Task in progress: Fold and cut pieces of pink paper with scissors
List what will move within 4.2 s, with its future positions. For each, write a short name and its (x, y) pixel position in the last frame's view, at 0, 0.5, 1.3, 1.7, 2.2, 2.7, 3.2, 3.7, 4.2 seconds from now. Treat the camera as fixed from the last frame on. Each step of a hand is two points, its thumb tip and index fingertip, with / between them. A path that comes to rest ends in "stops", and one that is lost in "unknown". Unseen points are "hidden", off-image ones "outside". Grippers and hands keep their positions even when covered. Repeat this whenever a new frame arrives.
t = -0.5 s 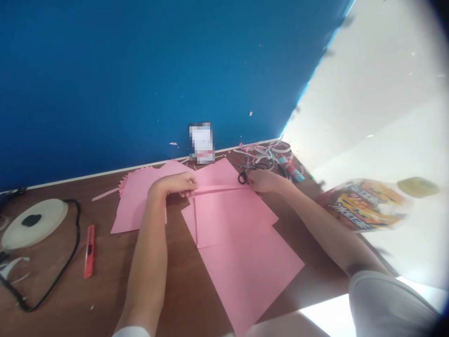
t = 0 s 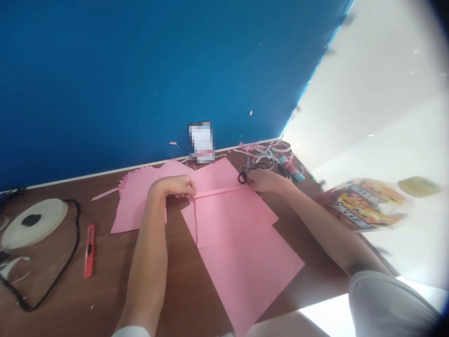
pink paper sheet: (228, 214) (228, 214) (227, 214) (227, 215) (227, 215) (227, 213) (228, 213) (233, 207) (234, 208)
left hand: (196, 198)/(191, 197) (196, 197)/(192, 199) (197, 197)/(193, 198) (194, 199)/(192, 200) (193, 197)/(191, 195) (219, 192)/(218, 186) (229, 191)/(228, 187) (229, 184)/(218, 188) (230, 185)/(220, 189)
right hand: (256, 187)/(251, 185) (256, 187)/(251, 184) (255, 186)/(251, 184) (256, 187)/(252, 185) (253, 184)/(251, 184) (254, 184)/(250, 184) (251, 181)/(248, 183) (259, 173)/(250, 172) (240, 180)/(240, 183)

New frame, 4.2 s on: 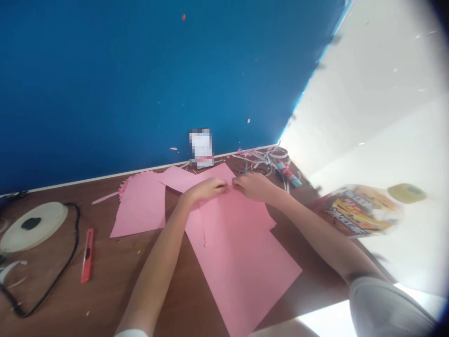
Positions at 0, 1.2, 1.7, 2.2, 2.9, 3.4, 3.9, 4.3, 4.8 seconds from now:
pink paper sheet: (233, 213) (235, 206) (236, 204) (248, 208) (253, 213) stops
left hand: (229, 190)/(220, 193) (211, 188)/(207, 192) (208, 188)/(206, 190) (219, 192)/(217, 194) (224, 190)/(218, 191) (225, 185)/(224, 184) stops
right hand: (239, 185)/(239, 188) (252, 180)/(245, 183) (256, 179)/(246, 181) (230, 187)/(226, 188) (235, 185)/(233, 190) (236, 180)/(234, 184) (235, 181)/(232, 186) stops

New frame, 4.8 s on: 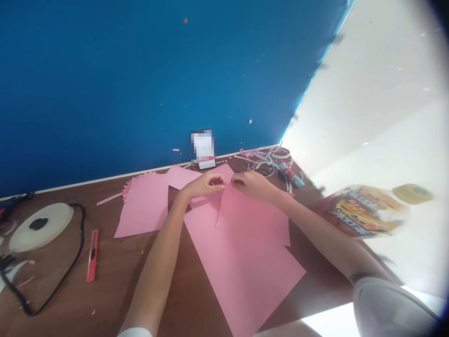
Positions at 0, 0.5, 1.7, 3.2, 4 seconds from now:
pink paper sheet: (254, 212) (250, 216) (252, 217) (248, 214) (242, 211)
right hand: (236, 183)/(233, 184) (231, 189)/(232, 191) (233, 190)/(231, 193) (232, 187)/(232, 190) (232, 183)/(229, 187)

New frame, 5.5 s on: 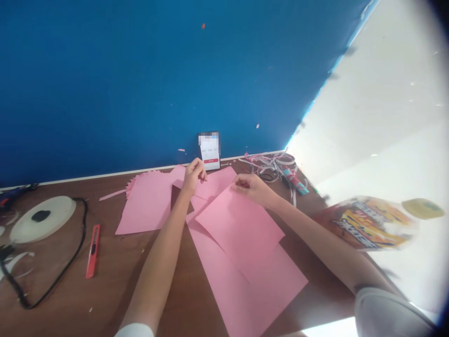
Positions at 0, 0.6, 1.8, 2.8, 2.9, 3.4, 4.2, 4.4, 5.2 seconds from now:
pink paper sheet: (240, 226) (240, 228) (239, 223) (221, 205) (220, 203) (249, 182) (224, 200) (225, 205) (230, 219)
left hand: (204, 162)/(201, 171) (183, 160)/(184, 158) (231, 183)/(227, 188) (206, 171)/(204, 175) (203, 170)/(203, 174) (215, 175)/(219, 184) (209, 182)/(211, 180) (207, 181)/(207, 169) (227, 188)/(219, 190)
right hand: (232, 188)/(235, 190) (231, 190)/(233, 192) (232, 187)/(235, 188) (236, 188)/(233, 187) (238, 187)/(235, 188) (259, 169)/(256, 174) (240, 185)/(244, 179) (238, 190)/(239, 183) (263, 178)/(259, 175)

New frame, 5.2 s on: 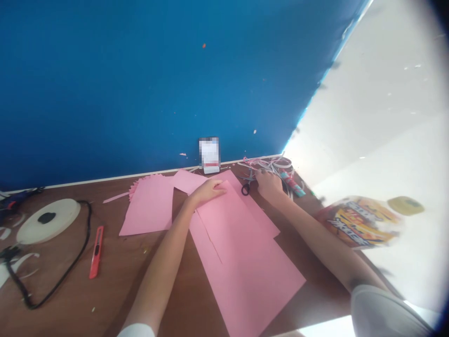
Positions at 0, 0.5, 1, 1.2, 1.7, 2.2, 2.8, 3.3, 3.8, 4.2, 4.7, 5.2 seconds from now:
pink paper sheet: (229, 220) (233, 215) (224, 217) (221, 213) (221, 212) (222, 214) (223, 215) (223, 216) (223, 216) (223, 215) (223, 215) (222, 203)
black-handled scissors: (249, 183) (246, 178) (242, 176) (235, 176) (231, 183) (234, 184) (233, 187) (234, 188) (234, 188) (234, 188) (234, 187) (247, 175)
left hand: (227, 191)/(219, 192) (231, 186)/(229, 187) (221, 182)/(217, 186) (217, 180)/(214, 185) (214, 180)/(213, 184) (216, 179)/(215, 183) (217, 182)/(217, 184) (217, 182)/(217, 185) (216, 181)/(216, 185) (216, 180)/(213, 187) (217, 181)/(216, 187) (213, 176)/(215, 176)
right hand: (261, 181)/(257, 178) (260, 179)/(253, 168) (243, 174)/(236, 175) (237, 180)/(232, 178) (236, 190)/(230, 180) (236, 191)/(232, 185) (234, 193)/(231, 189) (237, 195)/(230, 190) (237, 195)/(230, 189) (237, 195)/(230, 190) (236, 192)/(231, 187) (244, 173)/(241, 175)

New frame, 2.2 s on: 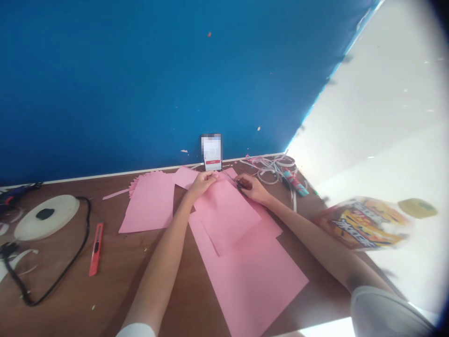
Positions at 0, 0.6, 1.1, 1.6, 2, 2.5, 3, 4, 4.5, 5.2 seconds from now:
pink paper sheet: (224, 213) (225, 213) (225, 214) (225, 214) (226, 213) (225, 213) (224, 201) (235, 189) (237, 186) (215, 176)
black-handled scissors: (236, 183) (236, 185) (237, 186) (237, 186) (236, 186) (237, 186) (251, 173) (260, 157) (268, 159) (242, 175)
left hand: (218, 176)/(217, 181) (219, 180)/(220, 182) (220, 180)/(220, 183) (219, 179)/(219, 183) (219, 178)/(216, 185) (220, 179)/(219, 185) (216, 174)/(217, 174) (238, 191)/(242, 185) (230, 182)/(234, 186) (205, 180)/(211, 178)
right hand: (239, 189)/(235, 183) (237, 192)/(233, 187) (240, 193)/(233, 188) (240, 193)/(233, 187) (239, 193)/(232, 188) (238, 190)/(234, 185) (248, 171)/(245, 173) (256, 161)/(252, 158) (270, 162)/(256, 164) (243, 182)/(235, 178)

